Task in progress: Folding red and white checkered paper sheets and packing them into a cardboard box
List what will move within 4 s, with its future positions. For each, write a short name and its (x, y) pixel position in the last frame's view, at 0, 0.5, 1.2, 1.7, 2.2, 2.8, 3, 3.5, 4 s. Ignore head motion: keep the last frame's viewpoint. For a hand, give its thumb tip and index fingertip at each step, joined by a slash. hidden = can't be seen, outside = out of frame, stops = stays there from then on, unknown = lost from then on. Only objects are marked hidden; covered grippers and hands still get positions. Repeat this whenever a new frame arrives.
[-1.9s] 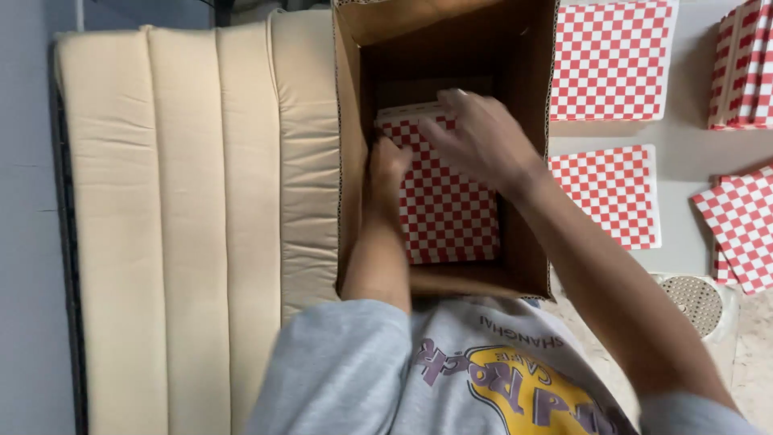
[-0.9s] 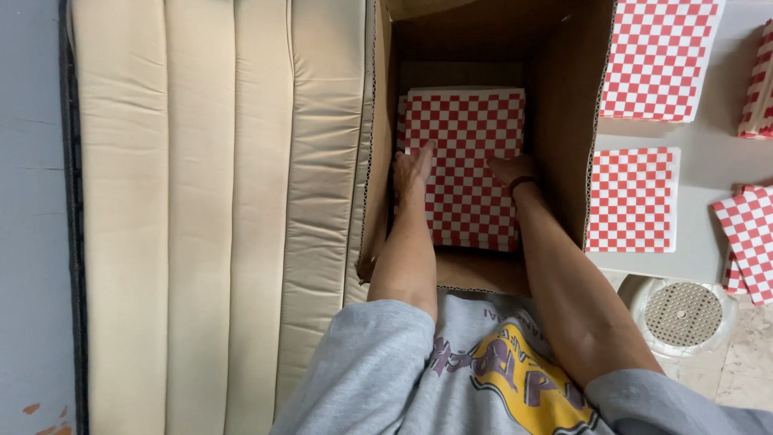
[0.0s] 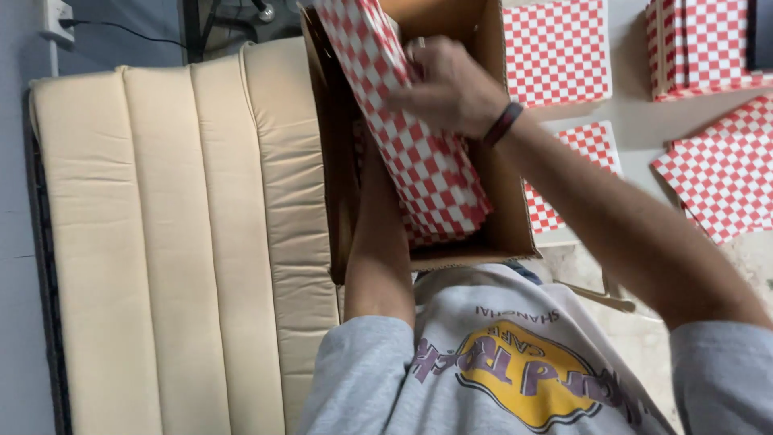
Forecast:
bundle of red checkered sheets: (405, 127) (644, 121) (662, 267) (652, 216) (632, 167) (567, 192) (564, 181) stops
bundle of red checkered sheets: (427, 182) (427, 182) (427, 182) (427, 182) (427, 182) (427, 182) (427, 182) (427, 182) (405, 180)
left hand: (383, 77)/(405, 91) outside/(494, 0) (622, 182)/(578, 200) (628, 153)/(585, 167) (594, 118)/(561, 124) (548, 162)/(524, 148) (558, 163)/(544, 147) (403, 92)/(396, 97) (428, 134)/(403, 107)
right hand: (390, 98)/(404, 97) outside (721, 259)/(732, 260) (701, 217)/(703, 220) (632, 201)/(650, 195) (564, 216)/(560, 226) (565, 226)/(553, 247) (558, 279)/(555, 296) (581, 281)/(574, 285)

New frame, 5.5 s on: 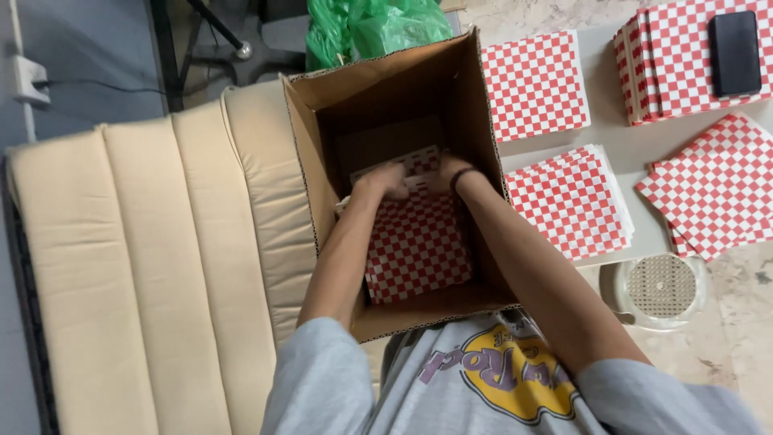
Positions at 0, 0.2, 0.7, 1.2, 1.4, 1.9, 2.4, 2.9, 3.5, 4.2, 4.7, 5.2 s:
bundle of red checkered sheets: (413, 242) (405, 225) (497, 232) (758, 216) (716, 219) (626, 235) (592, 224) (573, 222) (579, 225) (575, 222) (573, 222) (567, 222)
left hand: (402, 193)/(401, 191) (384, 212)/(404, 207) unknown
right hand: (427, 187)/(438, 167) (433, 239)/(462, 147) (555, 253)/(543, 177) outside (749, 256)/(744, 245) (636, 263)/(636, 259) (589, 250)/(583, 254) (596, 263)/(582, 281) (622, 261)/(621, 267) (609, 264)/(599, 272) (597, 259)/(589, 271) (587, 262)/(582, 272)

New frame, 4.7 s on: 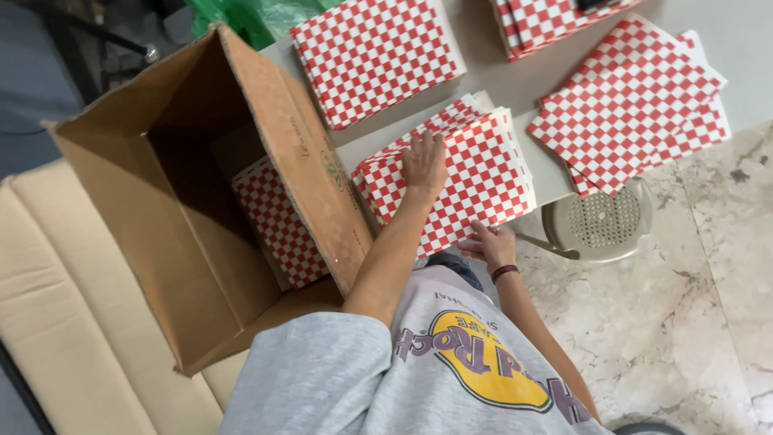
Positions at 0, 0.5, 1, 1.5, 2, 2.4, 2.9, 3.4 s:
bundle of red checkered sheets: (278, 224) (278, 224) (302, 207) (302, 202) (306, 204) (308, 208) (183, 188) (388, 175)
left hand: (440, 158)/(437, 140) (468, 168)/(465, 146) (250, 212)/(262, 216) (251, 214)/(265, 215) (260, 213)/(265, 217) (266, 207)/(270, 210) (149, 217)/(146, 212) (232, 165)/(230, 130)
right hand: (475, 219)/(477, 230) (471, 222)/(477, 231) (467, 238)/(478, 249) (484, 301)/(487, 315) (426, 242)/(428, 247) (348, 246)/(356, 219) (366, 232)/(360, 201) (583, 274)/(529, 144)

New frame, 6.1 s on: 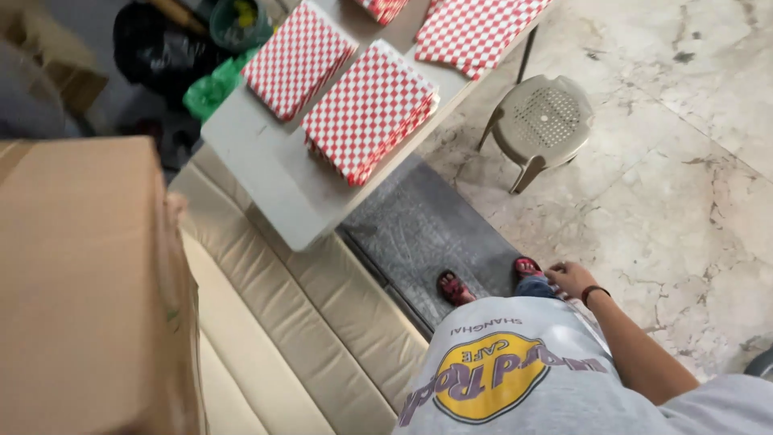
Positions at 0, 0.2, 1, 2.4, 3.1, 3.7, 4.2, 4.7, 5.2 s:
open cardboard box: hidden (173, 357) (602, 228) outside outside outside outside outside outside
right hand: (544, 272)/(550, 272) (531, 259)/(532, 257) outside/(771, 153) unknown

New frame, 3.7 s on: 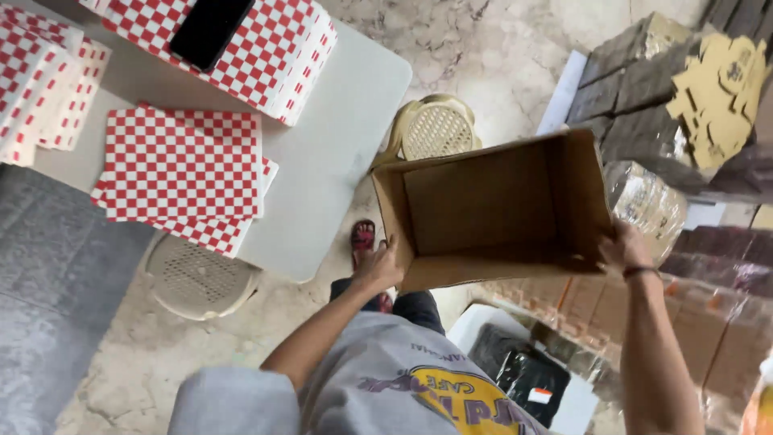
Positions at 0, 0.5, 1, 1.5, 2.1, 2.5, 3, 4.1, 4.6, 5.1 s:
open cardboard box: (489, 211) (472, 134) (477, 112) stops
black smartphone: (211, 27) (211, 27) (211, 27) (211, 27) outside (141, 130) (164, 157) (179, 167) stops
bundle of red checkered sheets: (217, 36) (217, 36) (217, 36) (217, 36) (217, 36) (217, 36) (217, 36) (217, 36) (247, 34) (229, 17)
left hand: (397, 269)/(396, 235) (447, 223)/(438, 214) (484, 198)/(460, 183) (301, 68)/(270, 31) (219, 35)/outside (166, 150)/(108, 121) (187, 167)/(145, 151) outside (177, 1)/outside outside
right hand: (600, 238)/(602, 232) (542, 80)/(545, 84) (535, 63)/(531, 54) (568, 70)/(591, 46) (447, 117)/(457, 88) (389, 77)/(396, 54) (374, 98)/(375, 74) (289, 38)/(300, 33) stops

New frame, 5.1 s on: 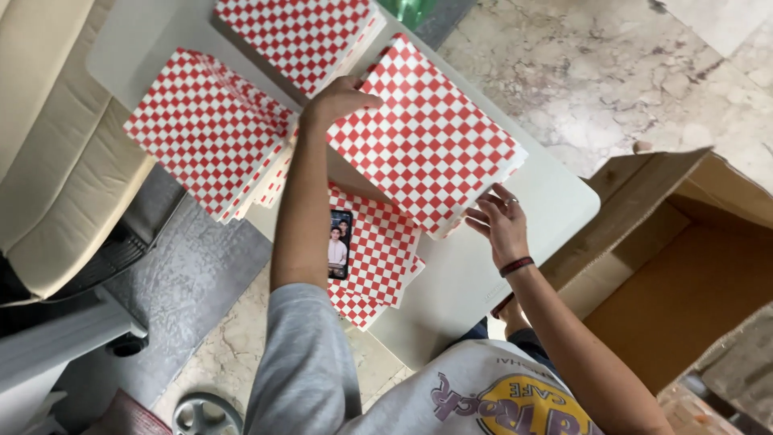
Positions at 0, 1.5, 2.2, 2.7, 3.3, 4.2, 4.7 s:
open cardboard box: (664, 272) (664, 272) (664, 272) (664, 272) (675, 266) (668, 252) (710, 286)
bundle of red checkered sheets: (423, 135) (456, 293) (654, 256) (619, 231) (632, 233) stops
left hand: (380, 105)/(374, 102) (428, 321)/(417, 306) (634, 288)/(621, 284) (608, 268)/(592, 266) (659, 303)/(645, 287) (590, 320)/(575, 340) (448, 220)/(441, 199)
right hand: (483, 199)/(492, 186) (544, 267)/(538, 258) (725, 234)/(725, 224) outside outside outside (610, 283)/(606, 268)

